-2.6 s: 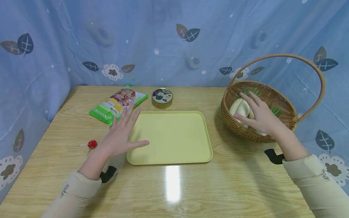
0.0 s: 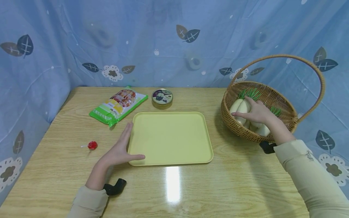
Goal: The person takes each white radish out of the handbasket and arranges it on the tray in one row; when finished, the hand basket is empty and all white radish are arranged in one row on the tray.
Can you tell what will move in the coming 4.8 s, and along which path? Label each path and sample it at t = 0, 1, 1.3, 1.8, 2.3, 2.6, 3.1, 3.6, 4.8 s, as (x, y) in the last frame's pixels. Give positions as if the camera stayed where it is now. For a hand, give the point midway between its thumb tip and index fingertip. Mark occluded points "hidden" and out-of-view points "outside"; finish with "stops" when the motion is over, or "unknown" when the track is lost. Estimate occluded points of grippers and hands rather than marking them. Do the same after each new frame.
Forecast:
white radish with green leaves: (243, 111) (245, 111) (246, 111) (248, 110) (252, 107) (254, 106) (258, 103) (255, 106) (225, 118)
right hand: (242, 105) (243, 106) (243, 106) (246, 103) (251, 100) (254, 97) (257, 94) (254, 97) (223, 110)

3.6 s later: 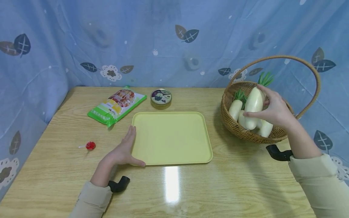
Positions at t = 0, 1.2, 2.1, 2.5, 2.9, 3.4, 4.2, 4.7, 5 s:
white radish with green leaves: (254, 107) (225, 118) (200, 128) (190, 129) (184, 130) (174, 132) (155, 135) (147, 138) (144, 139)
right hand: (253, 98) (222, 110) (197, 121) (187, 123) (181, 124) (171, 125) (151, 129) (143, 132) (139, 134)

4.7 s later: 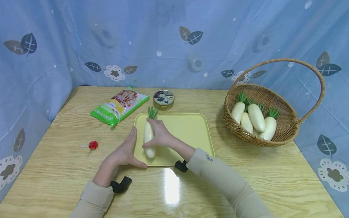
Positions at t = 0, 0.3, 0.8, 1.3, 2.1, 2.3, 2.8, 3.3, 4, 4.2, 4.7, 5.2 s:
white radish with green leaves: (149, 138) (146, 139) (142, 140) (144, 140) stops
right hand: (145, 132) (142, 134) (137, 135) (139, 134) (142, 132) (144, 130) (152, 128) (165, 126) (192, 120) (198, 119) (214, 113) (230, 109)

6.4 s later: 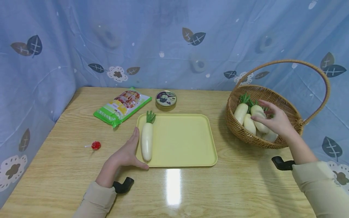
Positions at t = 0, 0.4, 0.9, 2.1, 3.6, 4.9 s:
white radish with green leaves: (260, 119) (260, 119) (260, 119) (262, 118) (268, 118) (241, 122)
right hand: (258, 108) (259, 108) (258, 108) (261, 108) (265, 107) (238, 113)

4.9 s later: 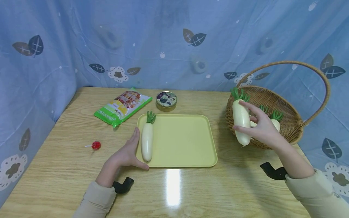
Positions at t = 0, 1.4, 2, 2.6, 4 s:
white radish with green leaves: (242, 122) (200, 133) (188, 136) (179, 140) (158, 142)
right hand: (239, 114) (196, 129) (184, 133) (176, 138) (153, 140)

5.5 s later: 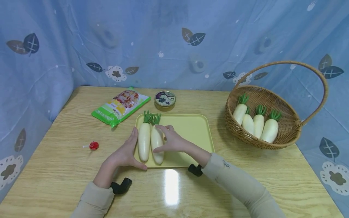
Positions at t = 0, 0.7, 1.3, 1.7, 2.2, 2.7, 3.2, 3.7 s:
right hand: (155, 138) (168, 130) (186, 126) (198, 124) (211, 121) (229, 117) (244, 118) (255, 117)

